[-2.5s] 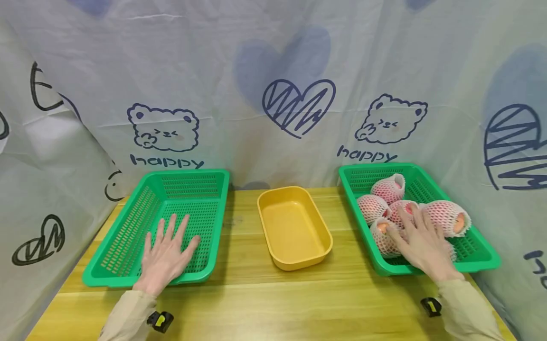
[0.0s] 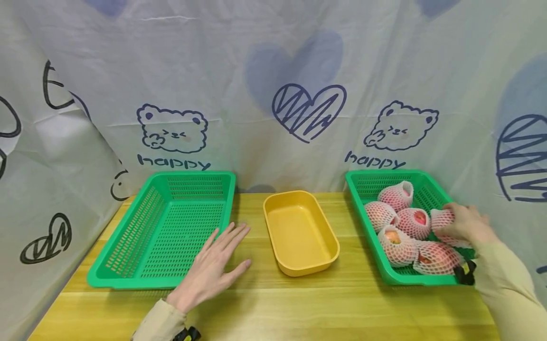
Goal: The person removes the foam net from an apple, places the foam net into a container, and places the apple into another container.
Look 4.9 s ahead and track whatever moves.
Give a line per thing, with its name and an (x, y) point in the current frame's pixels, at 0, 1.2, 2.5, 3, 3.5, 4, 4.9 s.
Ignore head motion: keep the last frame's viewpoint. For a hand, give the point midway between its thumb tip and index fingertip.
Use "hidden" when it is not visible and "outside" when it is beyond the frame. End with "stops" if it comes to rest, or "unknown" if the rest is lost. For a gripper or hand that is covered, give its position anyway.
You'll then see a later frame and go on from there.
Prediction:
small red apple: (453, 225) (396, 209) (308, 245) (311, 250) (305, 245) (301, 237) (293, 240)
white foam net: (450, 224) (392, 206) (305, 244) (306, 249) (302, 246) (299, 238) (295, 240)
left hand: (250, 240) (263, 237) (279, 238) (273, 241) (280, 244) stops
right hand: (433, 218) (380, 200) (299, 236) (301, 241) (306, 235) (308, 235) (303, 240)

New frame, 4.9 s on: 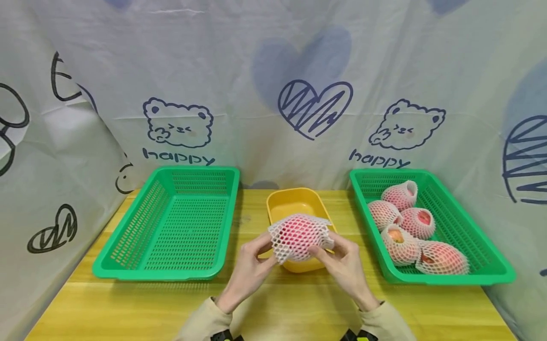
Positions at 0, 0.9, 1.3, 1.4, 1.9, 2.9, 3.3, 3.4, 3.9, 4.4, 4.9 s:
small red apple: (298, 237) (291, 248) (287, 251) (286, 252) (281, 255) (268, 250) (267, 250) (266, 250) (267, 253) stops
white foam net: (300, 237) (299, 249) (300, 251) (300, 252) (302, 253) (314, 242) (315, 234) (314, 233) (306, 236) (304, 244) (306, 245)
left hand: (285, 237) (288, 244) (287, 246) (286, 246) (285, 248) (276, 245) (272, 245) (271, 245) (272, 247) (275, 251) (273, 252)
right hand: (307, 237) (308, 250) (304, 251) (303, 250) (305, 247) (316, 232) (318, 224) (316, 223) (309, 229) (308, 234) (315, 231)

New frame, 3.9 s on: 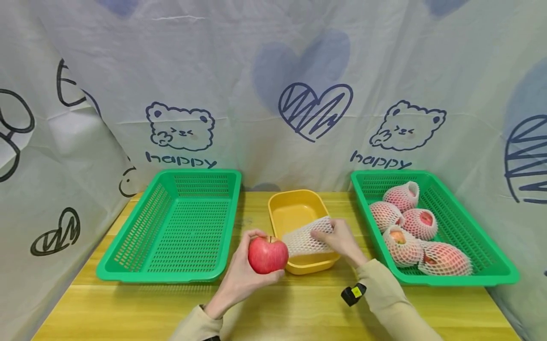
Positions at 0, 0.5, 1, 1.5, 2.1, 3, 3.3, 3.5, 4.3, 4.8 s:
small red apple: (268, 255) (270, 257) (267, 258) (268, 257) (261, 250) (211, 212) (194, 202) (191, 202) (200, 233) (203, 247)
white foam net: (308, 238) (306, 246) stops
left hand: (273, 249) (277, 253) (274, 254) (275, 250) (268, 243) (218, 206) (203, 194) (200, 194) (204, 232) (208, 248)
right hand: (310, 230) (310, 236) (317, 232) (301, 245) (299, 251) (300, 240) (303, 241) (305, 242) (311, 244) (310, 245)

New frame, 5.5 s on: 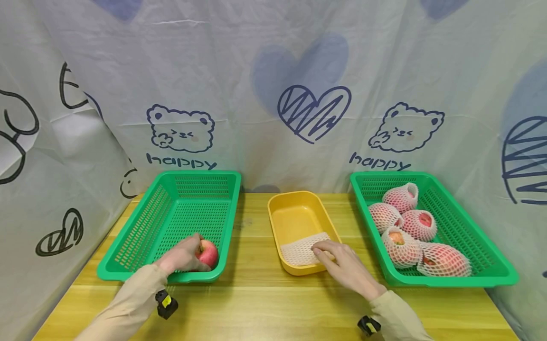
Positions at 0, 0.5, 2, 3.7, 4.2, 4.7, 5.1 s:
large red apple: (402, 248) (402, 248) (402, 248) hidden (401, 247) (398, 241) (394, 226)
white foam net: (402, 249) (402, 249) (402, 249) hidden (401, 248) (398, 241) (396, 225)
left hand: (210, 254) (211, 239) (261, 255) unknown
right hand: (308, 246) (312, 240) (372, 221) unknown

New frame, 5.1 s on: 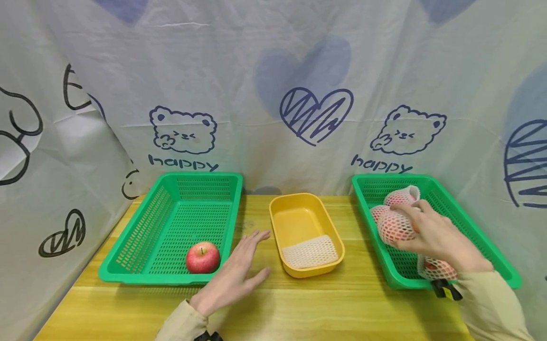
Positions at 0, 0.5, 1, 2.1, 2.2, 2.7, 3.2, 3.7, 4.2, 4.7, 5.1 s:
large red apple: (397, 228) (373, 226) (344, 232) (308, 254) (306, 254) (300, 259) (291, 256) (290, 251) (291, 251) (288, 255) (285, 256)
white foam net: (398, 227) (378, 225) (348, 232) (311, 254) (310, 254) (306, 259) (298, 257) (295, 252) (296, 252) stops
left hand: (269, 246) (270, 243) (274, 242) (281, 252) (281, 252) (286, 258) (284, 253) stops
right hand: (380, 222) (364, 224) (344, 229) (312, 247) (311, 249) (310, 250) (310, 246) (308, 254) (304, 254) (303, 257) (302, 258)

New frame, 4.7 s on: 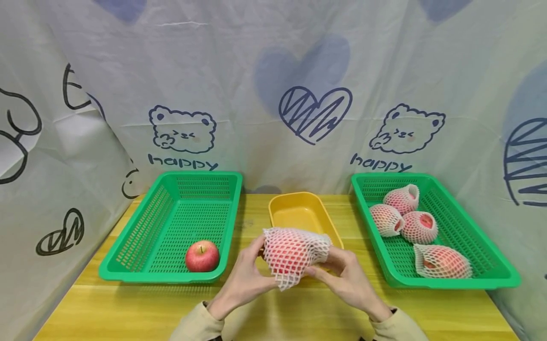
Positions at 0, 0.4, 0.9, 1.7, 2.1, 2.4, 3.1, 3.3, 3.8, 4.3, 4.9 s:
large red apple: (286, 254) (284, 255) (282, 258) (280, 262) (278, 261) (278, 260) (274, 259) (271, 260) (265, 257) (257, 250) (248, 247)
white foam net: (294, 254) (294, 255) (293, 257) (294, 260) (295, 260) (296, 259) (301, 257) (304, 256) (311, 251) (315, 234) (307, 225)
left hand: (284, 251) (285, 251) (284, 254) (284, 258) (282, 258) (281, 257) (275, 254) (275, 254) (271, 250) (263, 244) (256, 239)
right hand: (301, 256) (300, 256) (300, 257) (304, 255) (308, 256) (310, 255) (315, 252) (316, 251) (321, 247) (324, 229) (315, 222)

